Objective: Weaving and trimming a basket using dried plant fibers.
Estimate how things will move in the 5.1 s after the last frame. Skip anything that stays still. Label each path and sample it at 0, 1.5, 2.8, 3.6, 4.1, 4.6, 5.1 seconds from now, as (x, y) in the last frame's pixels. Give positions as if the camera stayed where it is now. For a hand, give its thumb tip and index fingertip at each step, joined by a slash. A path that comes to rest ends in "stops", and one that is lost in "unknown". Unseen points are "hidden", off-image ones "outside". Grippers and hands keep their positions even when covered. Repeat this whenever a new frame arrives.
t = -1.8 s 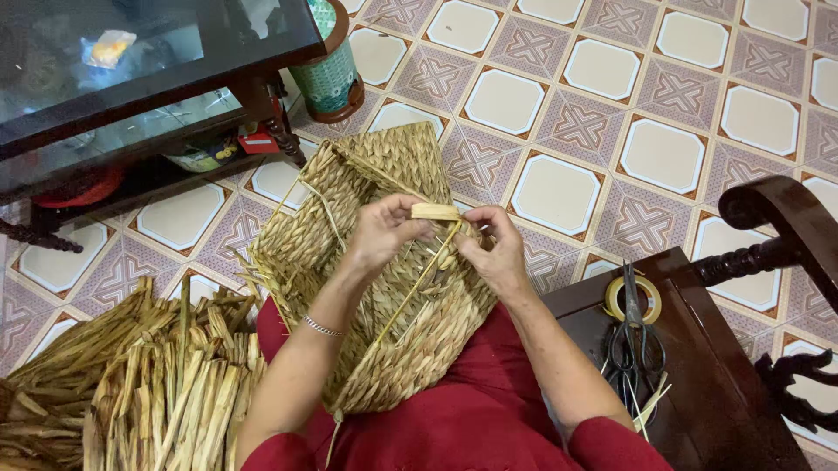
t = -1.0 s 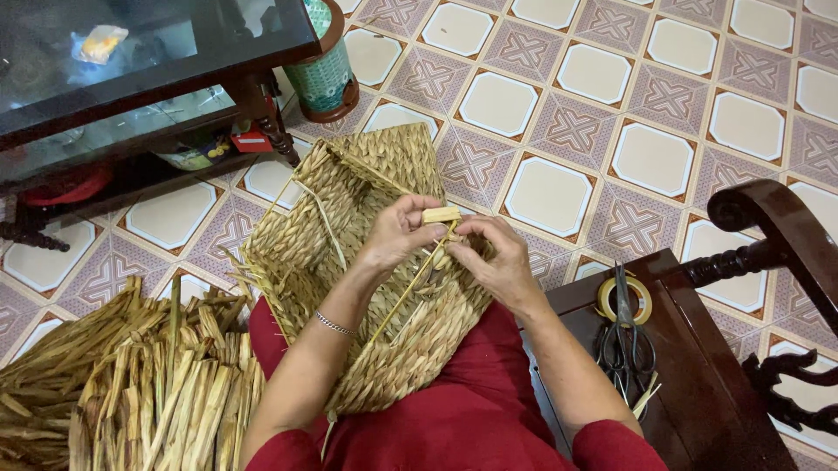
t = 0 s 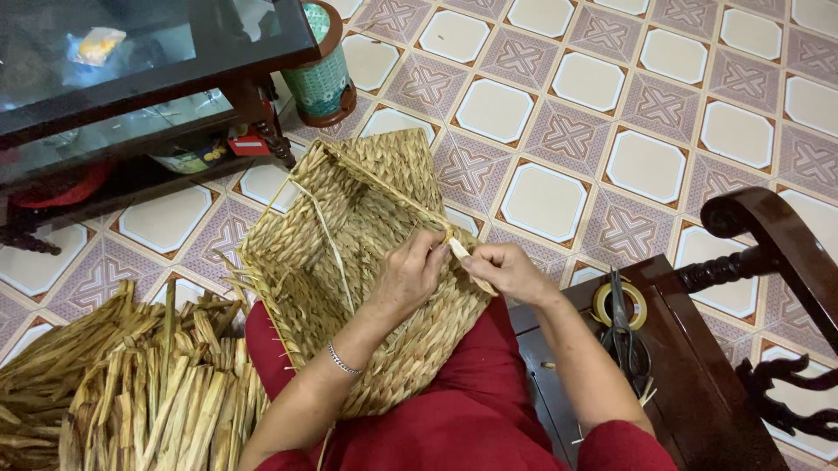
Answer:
woven rectangular basket: (367, 275) (357, 274) (350, 271) (356, 262) (350, 271) stops
short pale fiber strip: (469, 263) (430, 227) (447, 264) (442, 261) (415, 250) (424, 247) (427, 247)
left hand: (443, 247)/(438, 240) (402, 221)/(405, 209) (428, 257)/(428, 234) (427, 257)/(424, 257) (424, 254)/(430, 263) (408, 250)/(413, 242) (410, 253)/(413, 245)
right hand: (465, 263)/(475, 280) (446, 251)/(457, 233) (462, 290)/(465, 292) (442, 281)/(454, 291) (453, 253)/(454, 253) (434, 268)/(449, 225) (439, 266)/(451, 226)

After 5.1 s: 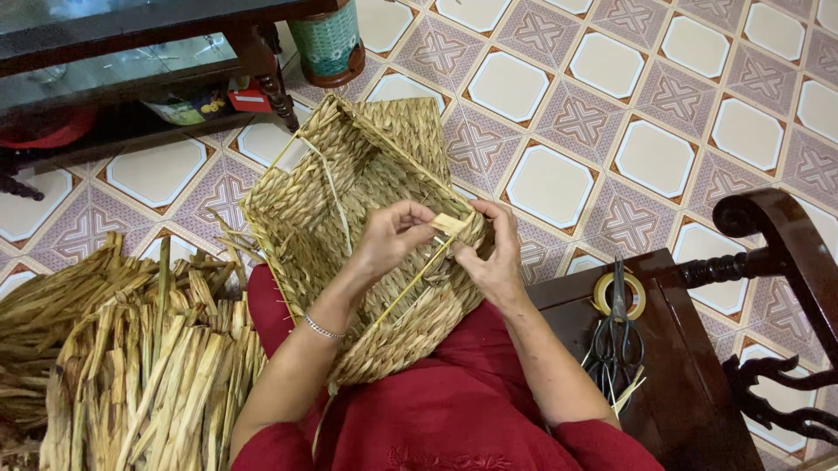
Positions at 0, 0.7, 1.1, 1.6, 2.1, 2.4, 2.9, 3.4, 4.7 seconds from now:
short pale fiber strip: (448, 225) (452, 225) (454, 226) (458, 224) (456, 226) (460, 243) (455, 239) (453, 243) (462, 230)
left hand: (430, 229)/(434, 222) (441, 238)/(445, 233) (445, 238)/(447, 237) (445, 226)/(447, 219) (450, 237)/(449, 208) (450, 246)/(450, 236) (433, 246)/(433, 246) (440, 252)/(442, 236) (435, 236)/(446, 227)
right hand: (459, 246)/(477, 205) (452, 249)/(463, 237) (453, 248)/(462, 243) (459, 249)/(466, 239) (454, 245)/(464, 242) (462, 266)/(471, 266) (453, 258)/(461, 272) (455, 259)/(459, 275) (460, 248)/(483, 208)

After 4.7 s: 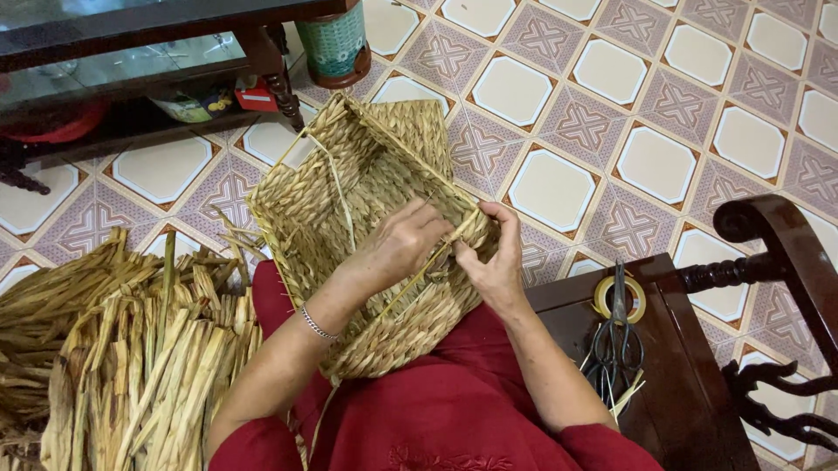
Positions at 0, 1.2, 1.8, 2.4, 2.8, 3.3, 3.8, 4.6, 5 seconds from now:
woven rectangular basket: (369, 237) (365, 230) (386, 229) (389, 213) (391, 211) (389, 215) (380, 218) (378, 221) (369, 247)
short pale fiber strip: (465, 226) (460, 225) (484, 226) (496, 191) hidden hidden hidden hidden hidden
long dried fiber stalk: hidden hidden hidden outside outside outside (182, 443) (177, 452) (230, 412)
left hand: (438, 232)/(449, 224) (449, 230)/(451, 244) (470, 247)/(464, 244) (495, 199)/(490, 203) (350, 255)/(352, 243) (190, 375)/(182, 376) (228, 338)/(236, 330) (208, 365)/(199, 366) (324, 332)/(326, 315)
right hand: (462, 245)/(485, 206) (459, 244)/(469, 239) (473, 249)/(485, 240) (475, 219)/(491, 213) (490, 214)/(500, 207) (483, 214)/(496, 210) (476, 212)/(485, 205) (472, 217)/(480, 212) (402, 286)/(399, 254)

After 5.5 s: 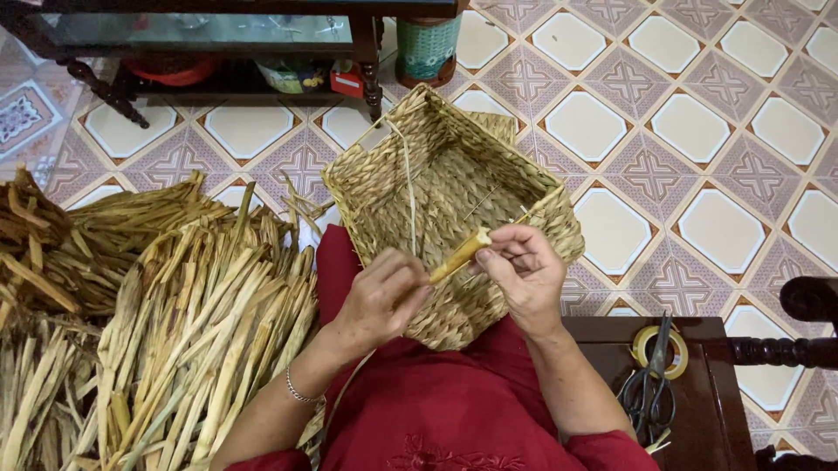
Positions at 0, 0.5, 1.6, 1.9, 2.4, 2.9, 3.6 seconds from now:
long dried fiber stalk: (426, 280) (445, 264) (388, 350) (381, 364) (410, 343) (418, 317) (427, 334)
left hand: (429, 285)/(420, 286) (447, 270)/(449, 256) (437, 262)/(437, 258) (440, 264)/(437, 262) (428, 251)/(433, 261) (318, 210)/(333, 213) (477, 280)/(490, 249)
right hand: (486, 255)/(489, 241) (463, 270)/(465, 258) (465, 276)/(464, 270) (461, 267)/(456, 258) (454, 265)/(451, 267) (557, 225)/(538, 227) (518, 195)/(516, 200)

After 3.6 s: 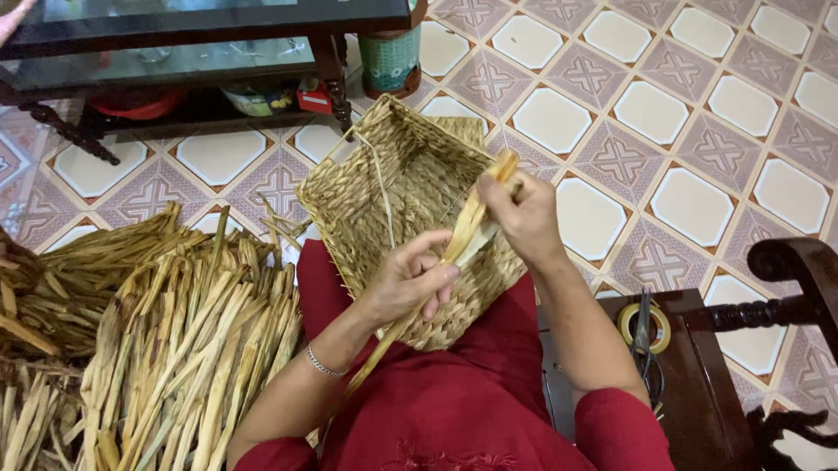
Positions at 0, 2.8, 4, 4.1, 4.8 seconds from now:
long dried fiber stalk: (403, 324) (461, 318) (544, 281) (541, 287) (536, 291)
split fiber strip with orange end: hidden (428, 346) (437, 387) (428, 381) (368, 345)
left hand: (452, 272)/(462, 241) (69, 384)/(79, 399) (496, 320)/(502, 338) (483, 330)/(485, 348) (465, 280)/(460, 283)
right hand: (483, 186)/(482, 191) (811, 209)/(795, 205) (726, 129)/(713, 130) (777, 132)/(770, 127) (624, 263)/(632, 231)

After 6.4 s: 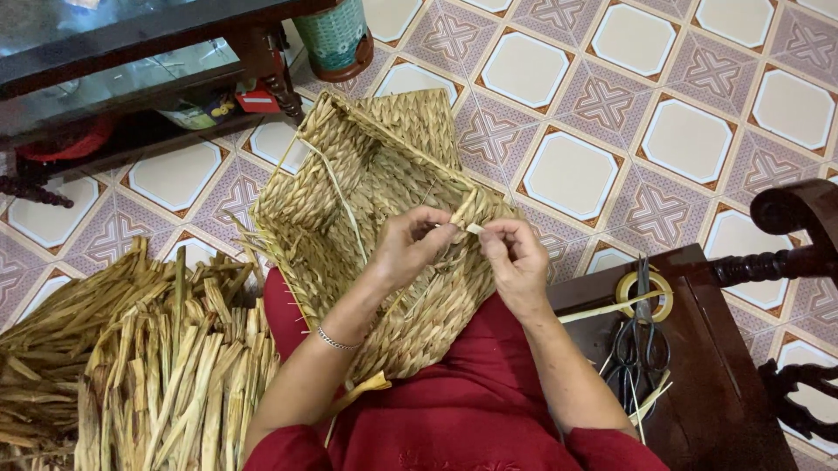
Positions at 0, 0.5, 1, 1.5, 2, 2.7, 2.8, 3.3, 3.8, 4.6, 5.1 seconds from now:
long dried fiber stalk: (563, 317) (558, 315) (553, 319) (561, 314) (564, 314) (537, 315) (539, 316) (558, 305) (553, 295) (526, 297) (511, 316)
left hand: (450, 231)/(452, 224) (470, 239)/(446, 229) (451, 236)/(452, 237) (448, 235)/(451, 231) (444, 220)/(452, 215) (448, 224)/(450, 222) (444, 225)/(448, 220) (431, 216)/(433, 215) (432, 218)/(437, 211) (452, 233)/(449, 233) (451, 226)/(444, 230)
right hand: (486, 236)/(488, 229) (490, 230)/(492, 230) (476, 235)/(482, 238) (464, 230)/(477, 240) (470, 229)/(477, 237) (469, 231)/(471, 231) (466, 235)/(470, 227) (457, 233)/(460, 225) (461, 230)/(463, 225) (482, 277)/(494, 270) (490, 306)/(495, 307)

